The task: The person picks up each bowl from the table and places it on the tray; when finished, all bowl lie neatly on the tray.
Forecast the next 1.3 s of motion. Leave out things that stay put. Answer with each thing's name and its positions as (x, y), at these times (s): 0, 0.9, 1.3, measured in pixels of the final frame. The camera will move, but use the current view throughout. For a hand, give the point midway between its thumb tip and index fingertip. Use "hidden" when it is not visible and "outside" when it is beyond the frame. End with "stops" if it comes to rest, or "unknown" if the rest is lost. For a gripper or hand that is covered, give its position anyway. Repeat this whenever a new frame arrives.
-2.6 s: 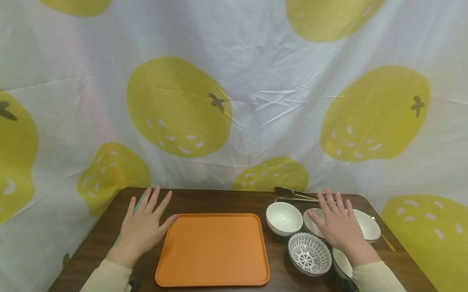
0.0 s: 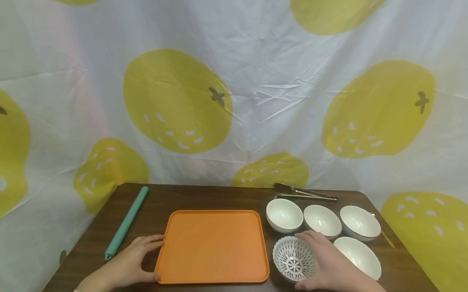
white perforated basket bowl: hidden (204, 227) (184, 218)

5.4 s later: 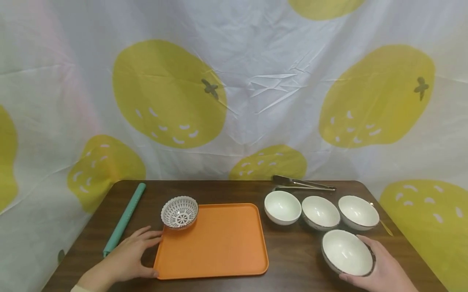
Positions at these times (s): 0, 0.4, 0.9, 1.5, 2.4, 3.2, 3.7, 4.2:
white ceramic bowl with dark rim: (347, 253) (308, 259) (240, 254) (184, 254) (174, 253) stops
right hand: (344, 250) (308, 253) (245, 249) (193, 250) (186, 244) (254, 215) (283, 205) (285, 203)

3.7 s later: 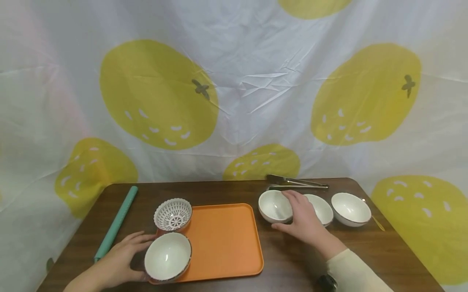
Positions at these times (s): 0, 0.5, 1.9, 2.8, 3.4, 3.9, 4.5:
white ceramic bowl: (276, 207) (276, 207) (229, 226) (208, 228) stops
right hand: (277, 205) (279, 202) (233, 220) (214, 221) (245, 211) (288, 197) (311, 204)

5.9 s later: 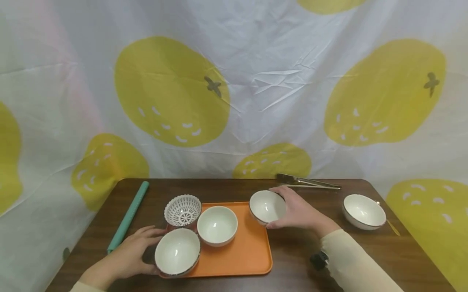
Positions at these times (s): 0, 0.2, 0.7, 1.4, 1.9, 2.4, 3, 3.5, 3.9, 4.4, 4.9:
white ceramic bowl with dark rim: (363, 212) (363, 212) (363, 212) (363, 212) (363, 212) (362, 211) (360, 213) (323, 220) (286, 237) (259, 247) (256, 248)

